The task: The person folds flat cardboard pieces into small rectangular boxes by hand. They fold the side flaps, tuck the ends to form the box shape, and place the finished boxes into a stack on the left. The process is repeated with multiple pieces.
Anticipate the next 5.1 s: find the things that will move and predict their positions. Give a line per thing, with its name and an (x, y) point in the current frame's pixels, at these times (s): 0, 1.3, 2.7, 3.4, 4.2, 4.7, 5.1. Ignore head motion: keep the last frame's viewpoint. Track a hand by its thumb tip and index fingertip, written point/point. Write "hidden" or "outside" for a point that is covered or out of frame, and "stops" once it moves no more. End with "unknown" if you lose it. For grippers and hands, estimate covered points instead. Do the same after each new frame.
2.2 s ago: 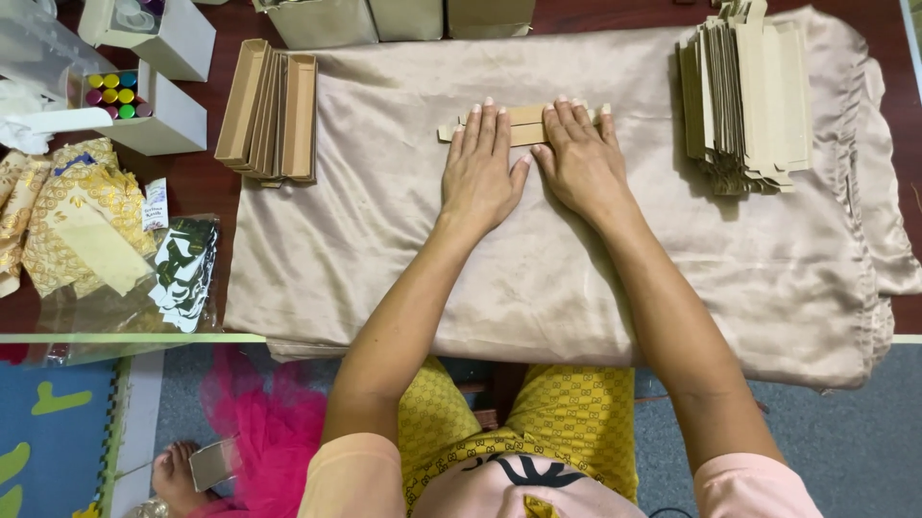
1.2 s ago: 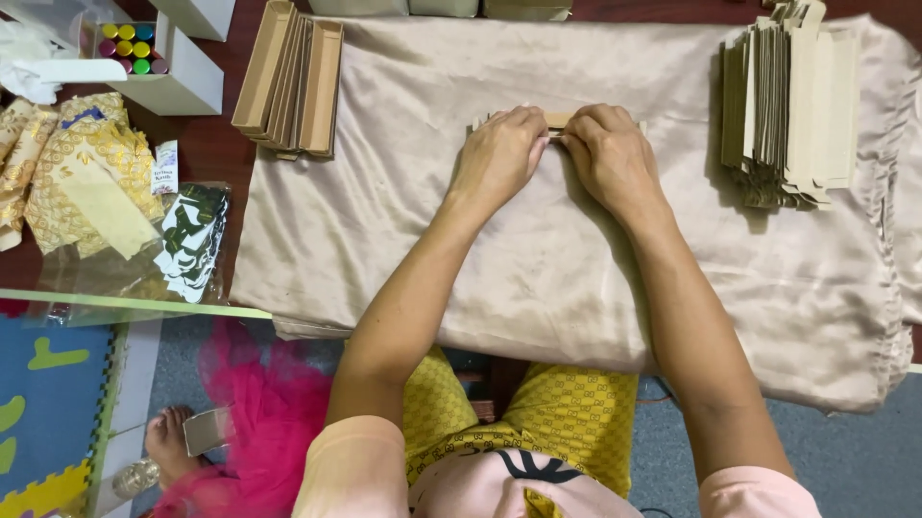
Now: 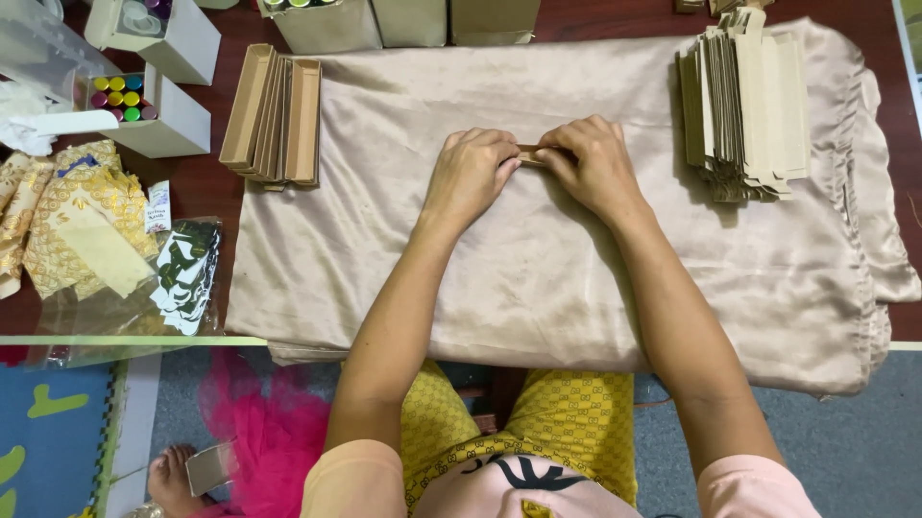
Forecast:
narrow brown cardboard box: (529, 154) (534, 162) (528, 186) (527, 199) (527, 213) stops
left hand: (515, 164)/(519, 159) (514, 176)/(515, 175) (526, 193)/(520, 140) (519, 180)/(524, 138) (526, 189)/(513, 147) (525, 198)/(525, 157) (525, 200)/(528, 158)
right hand: (540, 157)/(543, 147) (549, 160)/(550, 142) (536, 171)/(555, 126) (534, 178)/(534, 140) (536, 166)/(532, 141) (532, 161)/(533, 152) (531, 161)/(531, 156)

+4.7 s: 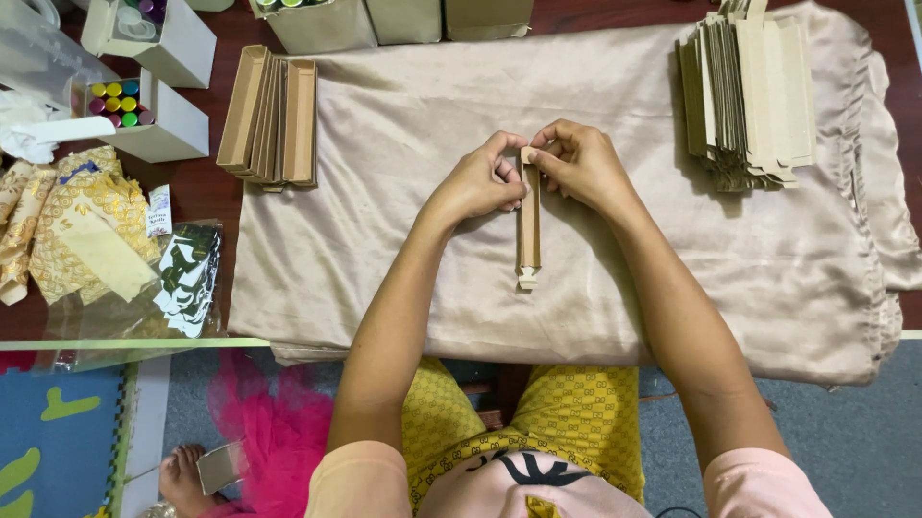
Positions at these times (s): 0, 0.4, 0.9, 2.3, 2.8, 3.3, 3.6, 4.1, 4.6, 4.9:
narrow brown cardboard box: (529, 213) (530, 215) (531, 214) (511, 169) (517, 166) (520, 171) (518, 182) (521, 190) stops
left hand: (525, 195)/(524, 152) (524, 196)/(527, 153) (524, 198)/(530, 154) (502, 182)/(512, 153) (510, 181)/(510, 160) (524, 186)/(518, 163) (529, 187)/(513, 162) (530, 192)/(518, 144) (521, 174)/(521, 137) (518, 176)/(522, 135)
right hand: (531, 157)/(531, 147) (530, 157)/(531, 152) (535, 157)/(532, 152) (523, 189)/(522, 171) (542, 175)/(543, 170) (545, 167)/(543, 160) (541, 159)/(533, 158) (531, 159)/(545, 115) (532, 160)/(533, 136) (535, 153)/(530, 140)

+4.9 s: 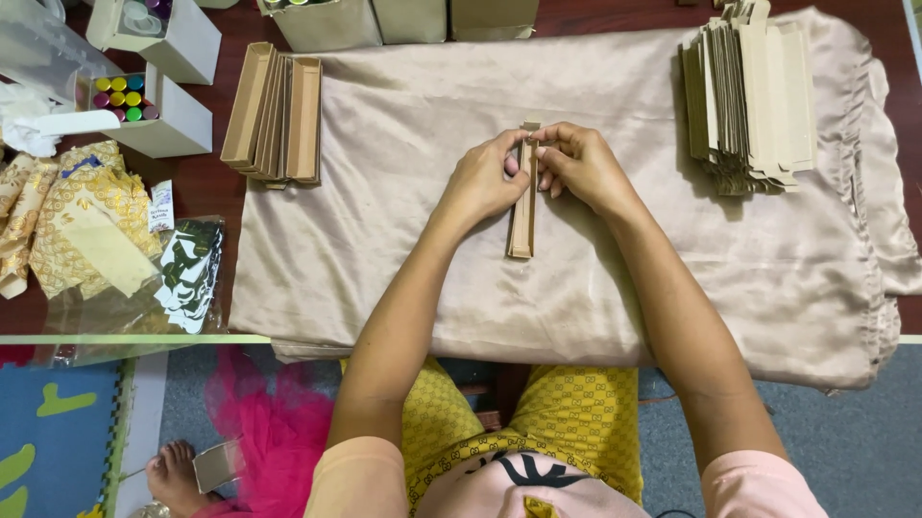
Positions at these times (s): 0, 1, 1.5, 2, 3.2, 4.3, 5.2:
narrow brown cardboard box: (524, 197) (525, 202) (526, 205) (531, 210) (534, 197) (525, 171) (530, 158)
left hand: (521, 177)/(526, 136) (522, 182)/(523, 139) (525, 185)/(527, 141) (530, 193)/(533, 147) (502, 162)/(512, 139) (498, 179)/(505, 157) (519, 188)/(521, 159)
right hand: (538, 154)/(533, 141) (540, 152)/(535, 142) (532, 157)/(531, 145) (538, 155)/(536, 152) (533, 158)/(531, 135) (536, 199)/(537, 179) (567, 143)/(561, 135)

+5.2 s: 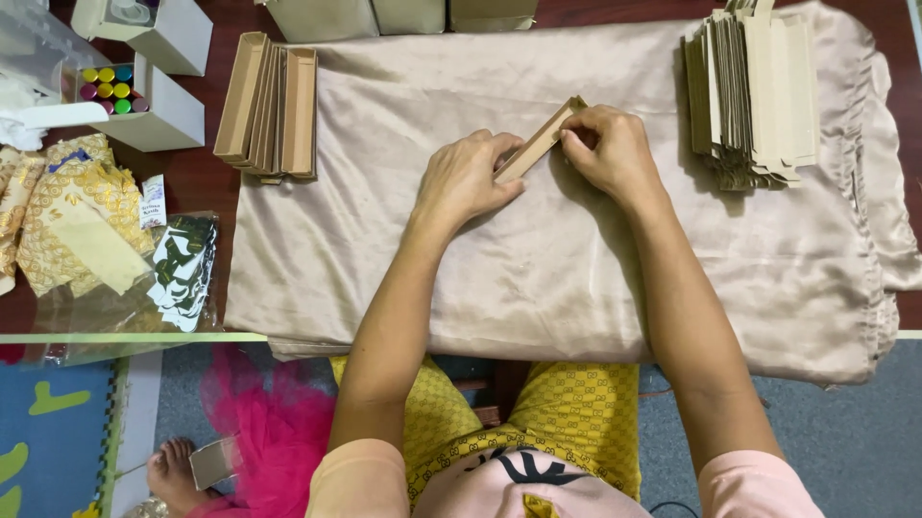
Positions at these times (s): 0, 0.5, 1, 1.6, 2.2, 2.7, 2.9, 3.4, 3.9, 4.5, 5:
narrow brown cardboard box: (530, 151) (533, 185) (534, 195) (534, 198) (537, 203) (538, 207) (539, 207) (548, 202) (547, 196) (522, 149) (527, 135)
left hand: (519, 182)/(522, 153) (522, 175)/(523, 128) (532, 183)/(524, 136) (529, 189)/(521, 141) (529, 193)/(529, 144) (532, 195)/(534, 147) (530, 195)/(534, 146) (517, 175)/(528, 144) (506, 172)/(523, 133) (486, 159)/(487, 155) (492, 153)/(491, 145)
right hand: (568, 136)/(562, 128) (545, 159)/(548, 133) (545, 152)/(539, 136) (545, 153)/(542, 135) (541, 154)/(538, 140) (540, 152)/(539, 146) (546, 147)/(539, 140) (543, 155)/(541, 137) (525, 188)/(526, 153) (556, 159)/(557, 150) (566, 143)/(565, 133)

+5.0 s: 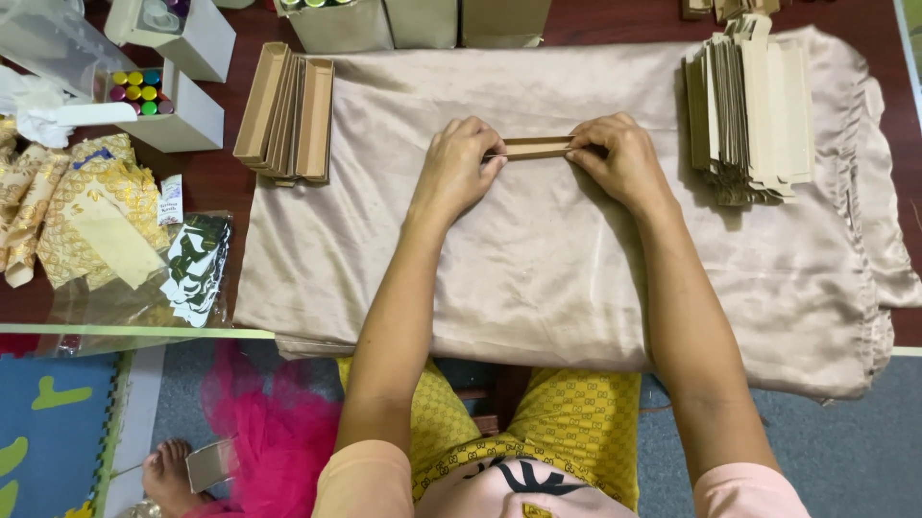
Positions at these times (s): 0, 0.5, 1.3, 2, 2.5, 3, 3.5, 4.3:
narrow brown cardboard box: (534, 147) (536, 140) (537, 139) (534, 139) (532, 150) (530, 153) (529, 158) (521, 130)
left hand: (500, 163)/(500, 155) (500, 161)/(505, 153) (501, 162)/(503, 153) (504, 163)/(503, 153) (512, 164)/(510, 156) (510, 166)/(508, 161) (509, 167)/(512, 162) (524, 169)/(523, 159)
right hand: (571, 156)/(571, 146) (566, 151)/(566, 135) (569, 152)/(572, 142) (570, 153)/(566, 138) (557, 159)/(558, 151) (558, 172)/(556, 159) (552, 175)/(550, 163) (532, 189)/(536, 169)

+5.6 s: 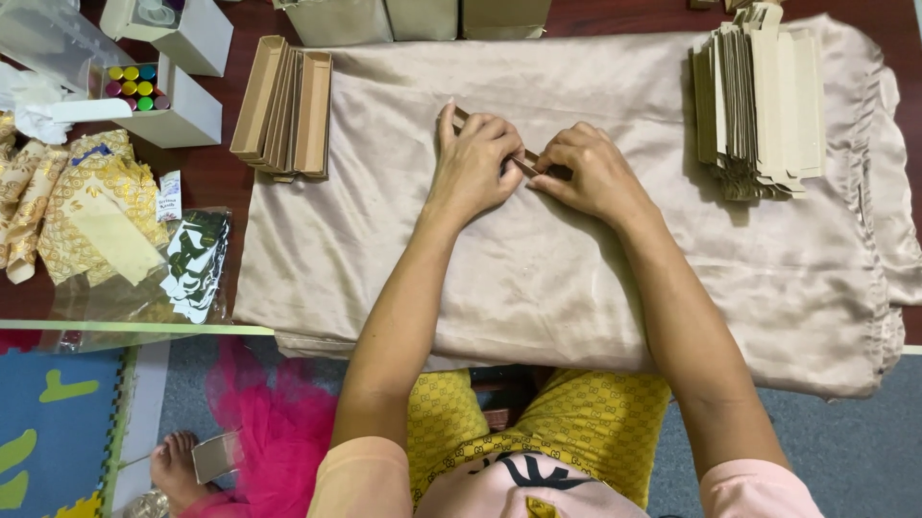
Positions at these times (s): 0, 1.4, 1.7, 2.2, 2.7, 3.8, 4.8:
narrow brown cardboard box: (511, 150) (534, 138) (529, 137) (529, 137) (530, 139) (530, 149) (539, 154)
left hand: (515, 167)/(516, 164) (493, 160)/(494, 154) (481, 152)/(481, 149) (480, 150)/(487, 133) (488, 149)/(488, 141) (500, 160)/(503, 152) (517, 165)/(514, 162)
right hand: (534, 182)/(540, 171) (573, 148)/(574, 140) (581, 149)/(579, 136) (580, 154)/(582, 142) (577, 155)/(577, 144) (559, 164)/(558, 154) (570, 153)/(573, 140)

